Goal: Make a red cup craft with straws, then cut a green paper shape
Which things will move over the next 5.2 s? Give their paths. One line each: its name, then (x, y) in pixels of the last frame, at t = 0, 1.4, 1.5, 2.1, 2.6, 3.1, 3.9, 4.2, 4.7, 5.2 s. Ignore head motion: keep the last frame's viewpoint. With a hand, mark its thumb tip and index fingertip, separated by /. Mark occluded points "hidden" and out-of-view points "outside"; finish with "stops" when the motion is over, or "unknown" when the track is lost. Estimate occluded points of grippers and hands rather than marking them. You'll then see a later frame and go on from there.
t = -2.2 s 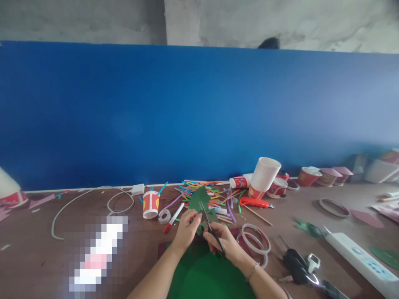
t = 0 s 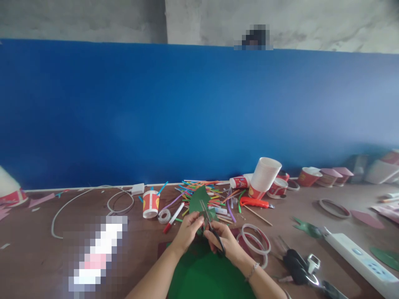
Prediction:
black-handled scissors: (209, 225) (209, 226) (209, 226) (219, 215) (218, 214) (227, 215) (209, 226) (209, 224) (212, 226) (215, 224)
left hand: (203, 217)/(203, 226) (201, 216)/(196, 225) (201, 216)/(197, 225) (207, 235)/(197, 239) (210, 232)/(210, 237) (196, 209)/(194, 217) (199, 211)/(194, 220) (199, 210)/(195, 219) (197, 211)/(193, 218) (193, 206)/(192, 213)
right hand: (203, 234)/(207, 237) (202, 236)/(207, 239) (202, 236)/(207, 239) (223, 226)/(219, 216) (220, 222)/(216, 213) (218, 215)/(221, 208) (201, 232)/(204, 240) (201, 234)/(207, 240) (203, 235)/(210, 239) (206, 228)/(210, 212)

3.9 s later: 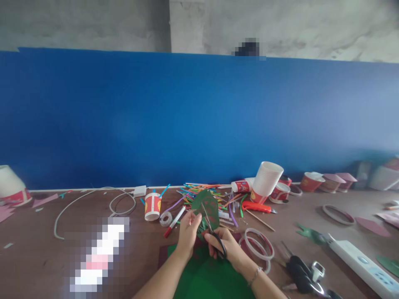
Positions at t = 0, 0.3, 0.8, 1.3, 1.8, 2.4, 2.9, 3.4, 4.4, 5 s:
left hand: (201, 214)/(195, 223) (200, 213)/(196, 222) (199, 213)/(195, 221) (195, 209)/(194, 216) (206, 216)/(206, 215) (207, 217)/(207, 216) (207, 217)/(206, 217) (207, 217)/(206, 215) (206, 217)/(208, 221) (204, 215)/(202, 224)
right hand: (203, 236)/(205, 244) (203, 237)/(208, 244) (204, 238)/(211, 242) (208, 231)/(211, 215) (202, 239)/(205, 241) stops

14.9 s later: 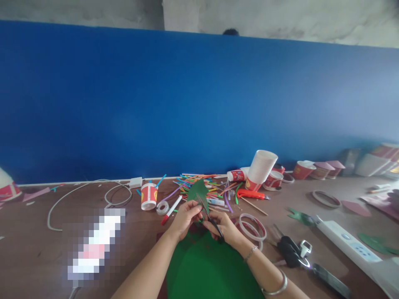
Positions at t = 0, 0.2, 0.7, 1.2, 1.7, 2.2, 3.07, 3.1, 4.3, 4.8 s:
black-handled scissors: (208, 218) (208, 218) (208, 218) (209, 219) (208, 219) (208, 219) (209, 220) (209, 220) (212, 211) (213, 222)
left hand: (203, 207)/(199, 211) (204, 208)/(199, 213) (203, 208)/(197, 213) (202, 211)/(197, 214) (201, 210)/(196, 213) (201, 210)/(196, 214) (201, 210)/(196, 213) (201, 210)/(196, 213) (202, 207)/(202, 212) (194, 202)/(195, 205)
right hand: (201, 225)/(208, 227) (201, 226)/(206, 227) (202, 226)/(206, 228) (203, 228)/(207, 230) (203, 228)/(206, 229) (203, 229)/(207, 231) (204, 229)/(207, 231) (204, 229)/(207, 231) (205, 217)/(206, 218) (211, 231)/(214, 235)

